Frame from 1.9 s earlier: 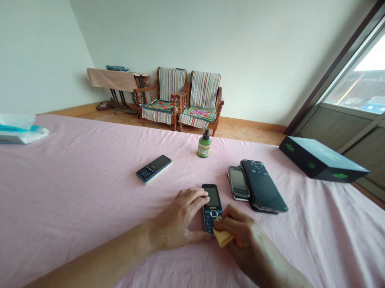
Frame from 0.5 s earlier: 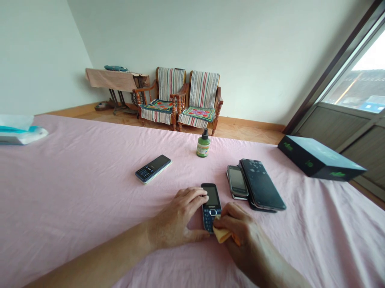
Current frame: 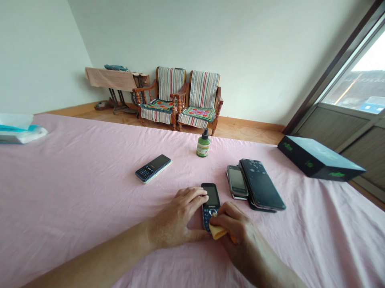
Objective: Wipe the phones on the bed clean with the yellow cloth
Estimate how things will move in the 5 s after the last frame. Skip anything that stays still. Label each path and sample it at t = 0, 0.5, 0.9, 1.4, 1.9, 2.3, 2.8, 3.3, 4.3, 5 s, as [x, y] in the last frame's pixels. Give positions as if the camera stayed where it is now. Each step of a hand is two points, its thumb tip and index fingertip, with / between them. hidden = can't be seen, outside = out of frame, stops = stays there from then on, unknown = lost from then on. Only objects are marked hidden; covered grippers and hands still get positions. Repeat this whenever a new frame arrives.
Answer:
yellow cloth: [218, 230] [232, 228] [229, 228] [226, 228] [226, 228] [230, 229] [226, 234] [220, 237] [220, 240] [223, 237]
right hand: [219, 226]/[211, 236] [233, 227]/[225, 237] [230, 227]/[224, 237] [231, 231]/[218, 233] [234, 232]/[218, 231] [231, 228]/[227, 239] [227, 231]/[220, 241] [225, 232]/[214, 240] [222, 230]/[209, 236] [226, 228]/[213, 240]

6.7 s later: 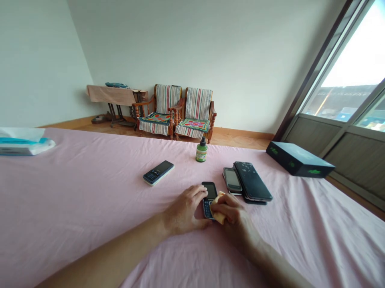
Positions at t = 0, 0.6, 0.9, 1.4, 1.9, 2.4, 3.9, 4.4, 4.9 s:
yellow cloth: [218, 213] [209, 191] [206, 191] [215, 226] [224, 203] [228, 197] [226, 196] [225, 197] [215, 182]
left hand: [211, 224]/[213, 196] [209, 223]/[213, 198] [208, 222]/[209, 199] [207, 223]/[210, 196] [208, 221]/[215, 202] [202, 207]/[208, 201] [203, 202]/[213, 200] [198, 199]/[207, 200] [201, 200]/[209, 202]
right hand: [216, 212]/[208, 218] [209, 187]/[206, 193] [206, 188]/[201, 194] [216, 223]/[208, 233] [218, 203]/[214, 205] [222, 194]/[218, 192] [226, 196]/[216, 191] [225, 197]/[216, 191] [221, 183]/[210, 182]

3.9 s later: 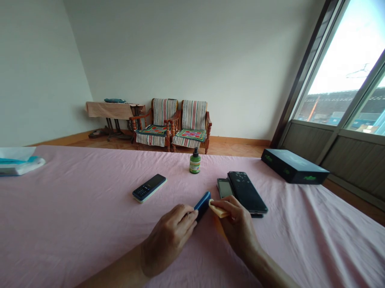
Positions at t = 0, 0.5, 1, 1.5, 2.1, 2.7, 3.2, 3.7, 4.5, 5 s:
yellow cloth: [219, 211] [218, 212] [208, 196] [205, 203] [210, 197] [208, 201] [200, 222] [192, 242] [219, 212] [213, 212]
left hand: [193, 220]/[205, 217] [189, 217]/[198, 218] [191, 218]/[200, 220] [191, 218]/[200, 220] [192, 219]/[203, 221] [193, 223]/[204, 221] [191, 227]/[197, 202] [194, 226]/[206, 213] [188, 216]/[196, 209] [188, 216]/[196, 212]
right hand: [219, 211]/[209, 205] [219, 212]/[208, 206] [214, 197]/[203, 196] [208, 206]/[197, 201] [213, 198]/[203, 194] [212, 203]/[201, 197] [201, 222]/[191, 218] [193, 238]/[183, 244] [222, 205]/[212, 196] [216, 207]/[208, 208]

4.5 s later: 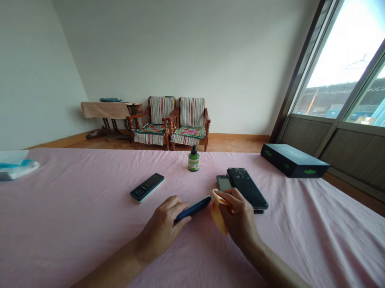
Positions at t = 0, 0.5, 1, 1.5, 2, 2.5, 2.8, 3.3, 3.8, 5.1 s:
yellow cloth: [219, 210] [213, 210] [212, 211] [212, 215] [211, 215] [211, 215] [212, 217] [212, 215] [209, 207] [209, 214]
left hand: [187, 215]/[195, 208] [188, 215]/[195, 210] [180, 211]/[199, 201] [177, 212]/[199, 199] [181, 213]/[202, 201] [182, 217]/[194, 197] [183, 219]/[195, 201] [186, 223]/[195, 212] [191, 220]/[198, 218] [190, 228]/[197, 214]
right hand: [222, 203]/[212, 193] [215, 205]/[207, 206] [214, 202]/[207, 208] [213, 205]/[209, 215] [213, 205]/[209, 216] [212, 205]/[209, 217] [212, 206]/[210, 218] [213, 205]/[210, 215] [211, 207]/[201, 202] [210, 204]/[206, 213]

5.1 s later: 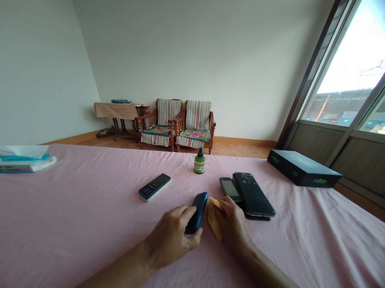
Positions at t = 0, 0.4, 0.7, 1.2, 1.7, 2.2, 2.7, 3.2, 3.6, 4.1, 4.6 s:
dark blue keypad phone: [197, 213] [203, 211] [205, 211] [204, 210] [205, 206] [206, 205] [203, 212] [206, 208] [205, 212] stops
yellow cloth: [214, 216] [216, 212] [217, 202] [212, 204] [208, 211] [207, 212] [209, 194] [209, 216] [211, 226] [209, 233] [210, 229]
left hand: [196, 229]/[203, 215] [198, 222]/[206, 220] [203, 227]/[209, 225] [201, 224]/[207, 228] [201, 224]/[207, 229] [201, 225]/[208, 228] [207, 232]/[211, 233] [208, 237]/[212, 233] [202, 237]/[210, 207] [202, 234]/[214, 205] [203, 233]/[214, 209]
right hand: [216, 206]/[212, 215] [218, 202]/[211, 207] [219, 198]/[211, 192] [214, 207]/[205, 205] [210, 210]/[201, 212] [209, 214]/[200, 217] [210, 198]/[201, 198] [211, 221]/[198, 211] [210, 232]/[197, 224] [210, 239]/[196, 232] [212, 233]/[200, 231]

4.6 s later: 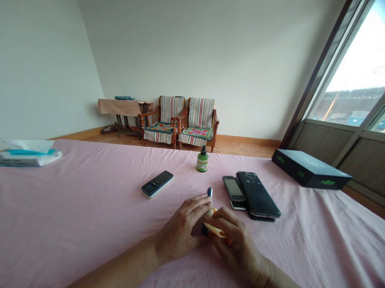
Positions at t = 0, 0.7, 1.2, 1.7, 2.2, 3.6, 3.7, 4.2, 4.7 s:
dark blue keypad phone: [208, 210] [207, 210] [207, 211] [207, 209] [200, 206] [197, 203] [197, 204] [198, 204] [203, 202]
yellow cloth: [214, 228] [216, 228] [217, 225] [219, 219] [227, 218] [215, 219] [210, 224] [214, 223] [220, 222]
left hand: [206, 232]/[217, 208] [207, 233]/[217, 208] [205, 235]/[214, 203] [198, 225]/[211, 213] [201, 213]/[206, 205] [201, 210]/[205, 203] [201, 210]/[205, 202] [200, 211]/[204, 202] [201, 220]/[210, 208]
right hand: [215, 232]/[203, 229] [214, 230]/[207, 232] [216, 225]/[206, 225] [217, 216]/[210, 213] [228, 210]/[219, 199] [219, 225]/[206, 207] [217, 227]/[203, 209] [216, 229]/[204, 212] [219, 220]/[210, 215]

